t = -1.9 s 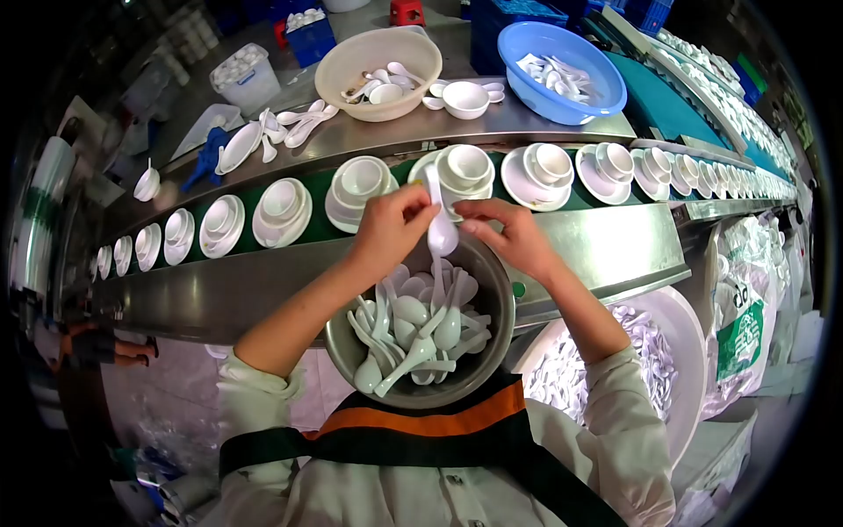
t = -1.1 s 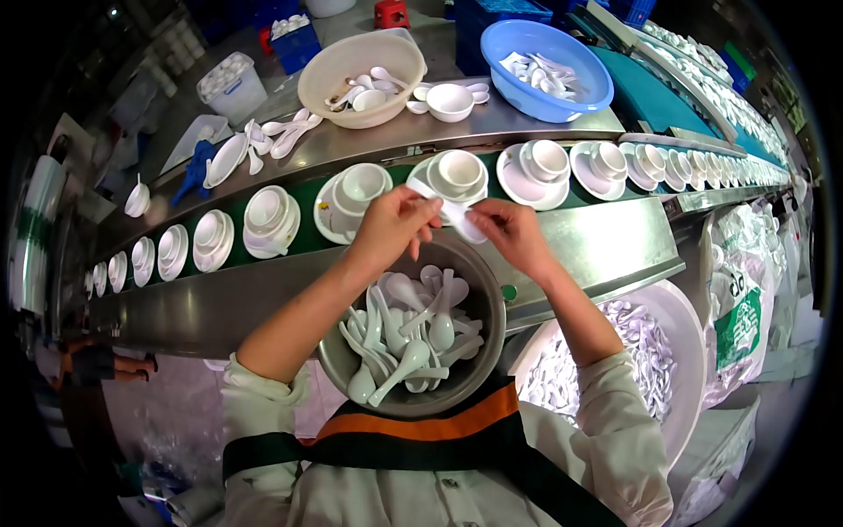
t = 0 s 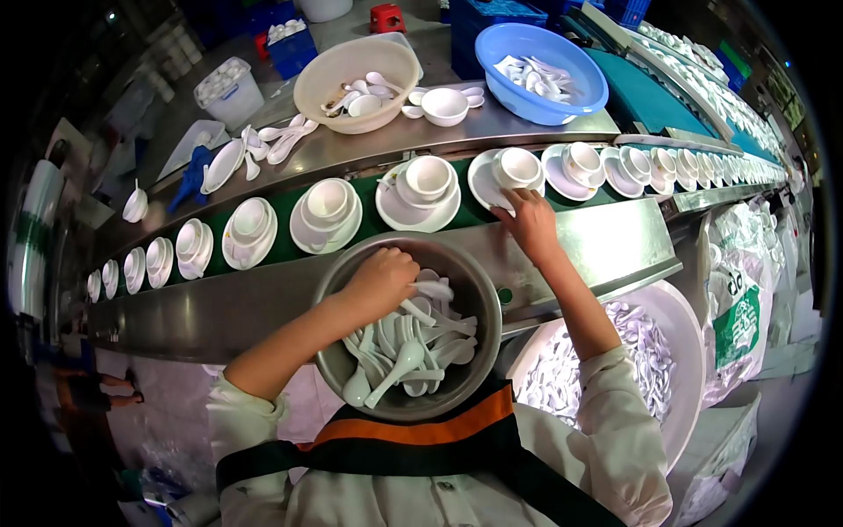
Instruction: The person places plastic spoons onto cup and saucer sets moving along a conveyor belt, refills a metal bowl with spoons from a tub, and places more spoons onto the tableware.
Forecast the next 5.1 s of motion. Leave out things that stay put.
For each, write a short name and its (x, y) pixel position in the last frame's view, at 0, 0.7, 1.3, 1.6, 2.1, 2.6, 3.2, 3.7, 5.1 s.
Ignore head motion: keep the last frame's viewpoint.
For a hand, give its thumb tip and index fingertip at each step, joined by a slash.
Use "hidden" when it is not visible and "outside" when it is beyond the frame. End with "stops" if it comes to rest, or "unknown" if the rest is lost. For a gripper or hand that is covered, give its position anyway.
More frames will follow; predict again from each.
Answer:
white plastic spoon: (498, 200) (432, 203) hidden hidden hidden hidden hidden hidden hidden
white plastic spoon: hidden hidden (470, 238) (500, 195) hidden hidden hidden hidden hidden
white plastic spoon: hidden hidden hidden hidden (474, 233) (476, 197) hidden hidden hidden
white plastic spoon: hidden hidden hidden hidden (449, 224) (448, 219) (518, 189) hidden hidden
left hand: (415, 294)/(410, 280) (413, 300)/(417, 288) (469, 221)/(473, 210) (451, 312)/(447, 298) (452, 196)/(440, 210) (432, 188)/(433, 207) (419, 297)/(398, 284) (428, 293)/(430, 283) (443, 322)/(439, 314)
right hand: (495, 209)/(503, 189) (519, 195)/(521, 190) (477, 235)/(470, 236) (511, 195)/(512, 201) (477, 222)/(475, 224) (495, 196)/(495, 192) (526, 191)/(528, 190) (465, 283)/(454, 261) (515, 220)/(518, 209)

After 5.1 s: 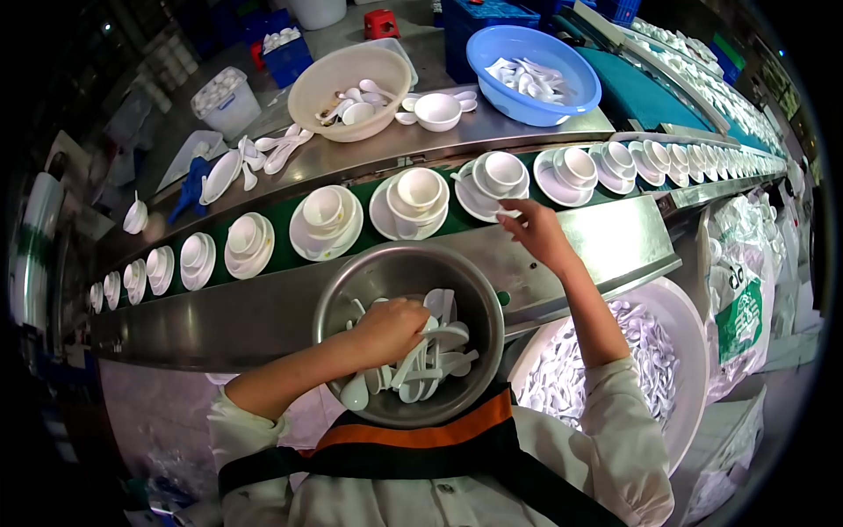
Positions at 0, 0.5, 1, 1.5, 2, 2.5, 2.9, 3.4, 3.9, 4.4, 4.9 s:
white plastic spoon: hidden hidden (436, 266) (515, 210) hidden hidden hidden hidden hidden hidden hidden
white plastic spoon: hidden hidden hidden hidden (452, 356) (500, 209) (429, 214) hidden hidden hidden hidden
white plastic spoon: hidden hidden hidden hidden (457, 341) (429, 298) (423, 266) (494, 209) hidden hidden hidden
white plastic spoon: hidden hidden hidden hidden hidden hidden hidden (419, 303) (449, 286) (467, 212) (467, 212)
white plastic spoon: hidden hidden hidden hidden hidden hidden hidden hidden hidden (447, 281) (503, 200)
left hand: (422, 337)/(418, 327) (426, 327)/(410, 304) (415, 268)/(405, 254) (415, 361)/(454, 338) (416, 347)/(413, 333) (404, 301)/(386, 307) (394, 247)/(381, 266) (407, 314)/(394, 307) (439, 292)/(421, 298) (436, 282)/(418, 292) (438, 311)/(417, 300)
right hand: (500, 218)/(503, 206) (527, 209)/(526, 209) (471, 262)/(458, 250) (529, 227)/(530, 224) (494, 256)/(494, 231) (500, 226)/(508, 226) (443, 206)/(438, 201) (506, 206)/(508, 205) (472, 278)/(468, 263) (495, 211)/(493, 207) (520, 209)/(517, 205)

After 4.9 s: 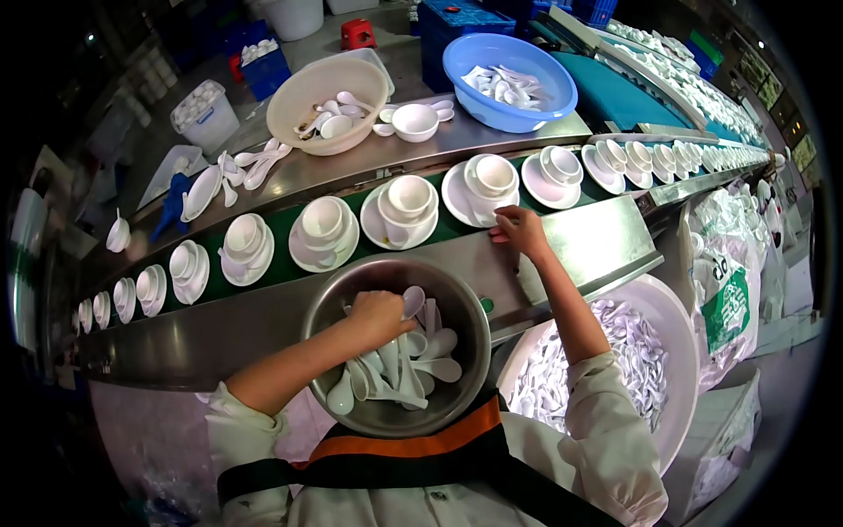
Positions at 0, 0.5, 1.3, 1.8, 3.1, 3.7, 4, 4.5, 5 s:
white plastic spoon: (411, 303) (429, 303) (446, 221) hidden hidden hidden hidden hidden hidden
white plastic spoon: hidden hidden (415, 323) (461, 209) hidden hidden hidden hidden hidden
white plastic spoon: hidden hidden hidden hidden hidden (411, 313) (432, 232) hidden hidden
white plastic spoon: hidden hidden hidden hidden hidden (419, 328) (391, 307) (425, 248) (479, 208)
white plastic spoon: hidden hidden hidden hidden hidden hidden hidden (386, 252) (378, 220)
left hand: (418, 324)/(397, 313) (414, 299)/(412, 291) (398, 321)/(386, 323) (407, 291)/(385, 289) (373, 339)/(386, 318) (402, 327)/(406, 310) (380, 312)/(372, 315) (394, 250)/(395, 256) (379, 215)/(371, 197)
right hand: (500, 219)/(497, 215) (453, 291)/(438, 269) (441, 223)/(446, 217) (489, 205)/(487, 204) (450, 217)/(456, 219) (434, 306)/(428, 298) (454, 238)/(453, 233) (440, 251)/(431, 249) (466, 215)/(481, 207)

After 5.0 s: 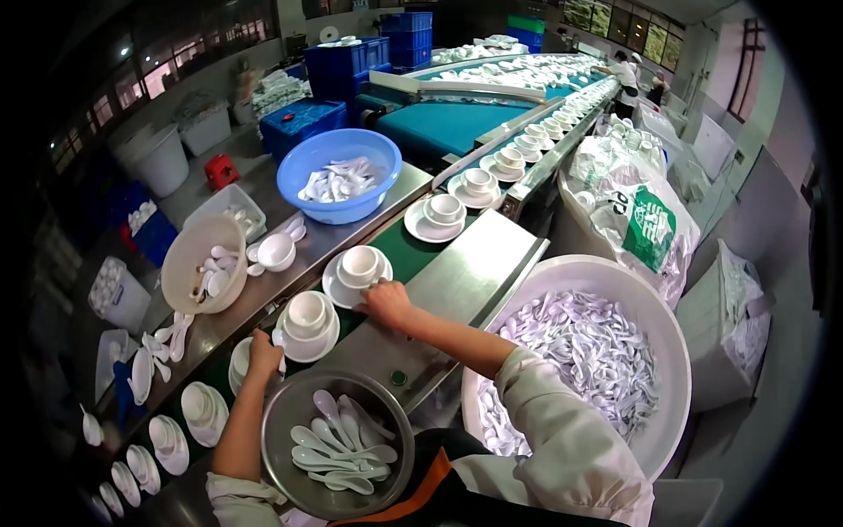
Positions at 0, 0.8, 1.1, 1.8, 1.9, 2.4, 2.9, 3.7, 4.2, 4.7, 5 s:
white plastic spoon: (279, 358) (201, 438) (201, 438) (201, 438) (201, 438) (201, 438) hidden hidden hidden hidden hidden
white plastic spoon: hidden (315, 424) (327, 324) (292, 341) (292, 341) hidden hidden hidden hidden hidden hidden
white plastic spoon: hidden hidden hidden (354, 316) (374, 286) hidden hidden hidden hidden hidden hidden
white plastic spoon: hidden hidden hidden (321, 399) (322, 391) (342, 326) (323, 310) (356, 299) hidden hidden hidden
white plastic spoon: hidden hidden hidden (307, 397) (307, 391) (324, 334) (295, 326) (263, 374) (230, 382) (247, 397) hidden
left hand: (281, 353)/(266, 339) (328, 471)/(326, 450) (327, 468)/(328, 460) (314, 379)/(322, 373) (313, 369)/(320, 365) (320, 308)/(322, 309) (293, 307)/(296, 310) (275, 388)/(263, 386) (237, 404)/(235, 404) (256, 399)/(244, 396) (296, 460)/(284, 433)
right hand: (349, 316)/(361, 301) (361, 424)/(359, 421) (356, 315)/(359, 314) (373, 314)/(365, 310) (385, 286)/(381, 282) (356, 319)/(347, 309) (336, 334)/(334, 312) (357, 305)/(367, 296) (342, 411)/(330, 412) (367, 291)/(378, 290) (331, 402)/(317, 399)

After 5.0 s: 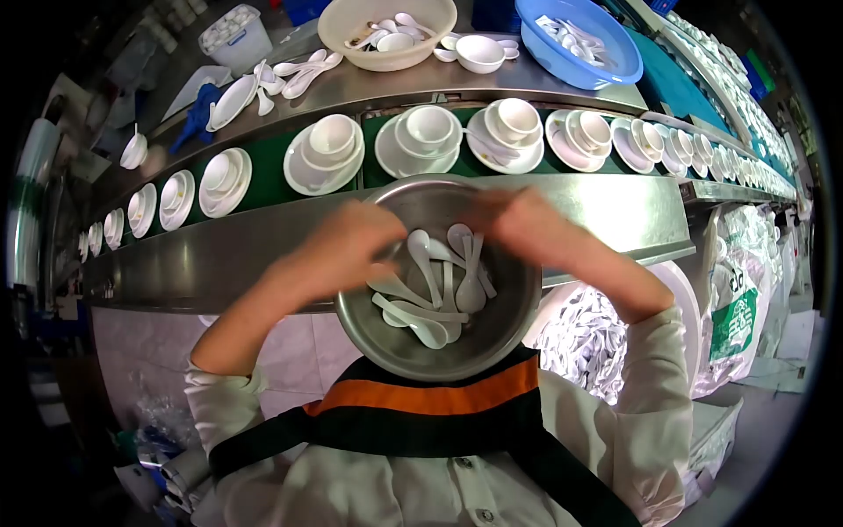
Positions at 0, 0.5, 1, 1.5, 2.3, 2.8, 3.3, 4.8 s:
white plastic spoon: hidden (426, 294) (471, 166) (579, 158) hidden hidden hidden hidden
white plastic spoon: hidden hidden (413, 201) (484, 142) hidden hidden hidden hidden
white plastic spoon: hidden hidden hidden hidden hidden (489, 189) (572, 145) hidden
left hand: (388, 274)/(401, 234) (398, 297)/(399, 291) (458, 187)/(439, 205) (491, 136)/(490, 143) (435, 285)/(439, 264) (499, 181)/(498, 194) (466, 317)/(487, 263) (510, 115)/(516, 127)
right hand: (483, 234)/(471, 220) (526, 194)/(524, 190) (503, 145)/(503, 145) (589, 153)/(583, 158) (500, 253)/(497, 245) (554, 148)/(565, 150) (581, 159)/(579, 159) (538, 176)/(525, 161)

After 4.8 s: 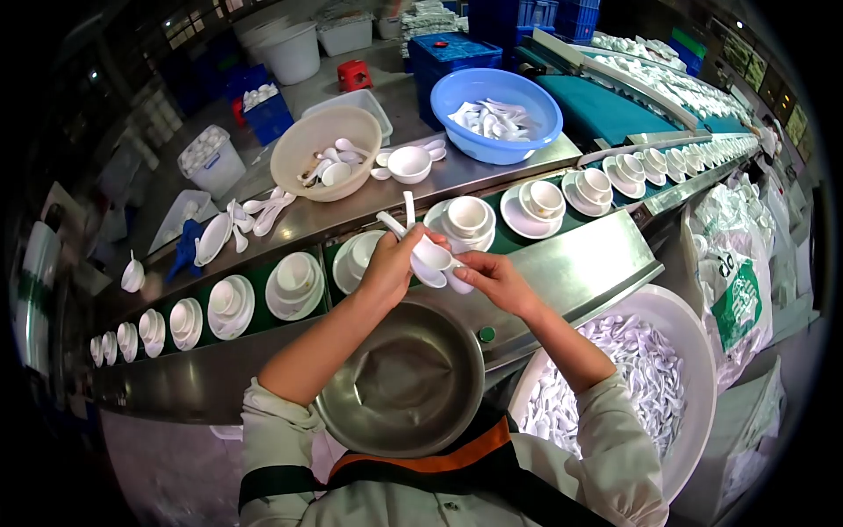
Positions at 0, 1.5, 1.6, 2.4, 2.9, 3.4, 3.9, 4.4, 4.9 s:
metal bowl: (399, 377) (399, 377) (399, 377) (399, 377) (402, 377) (579, 433) (580, 432) (575, 416) (605, 419)
white plastic spoon: (424, 246) (476, 249) (493, 231) (476, 237) (476, 237) hidden hidden hidden hidden
white plastic spoon: (419, 263) (461, 273) (449, 267) (540, 207) hidden hidden hidden hidden hidden
left hand: (422, 227)/(432, 235) (461, 224)/(474, 242) (449, 218)/(461, 237) (430, 241)/(429, 237) (339, 385)/(345, 376) (555, 414)/(576, 385) (574, 417)/(596, 397) (545, 402)/(544, 401) (561, 419)/(564, 415)
right hand: (458, 272)/(448, 261) (505, 237)/(497, 238) (519, 235)/(514, 234) (542, 211)/(542, 210) (530, 323)/(526, 298) (560, 481)/(579, 481) (540, 463)/(571, 464) (565, 417)/(572, 411) (699, 441)/(695, 435)

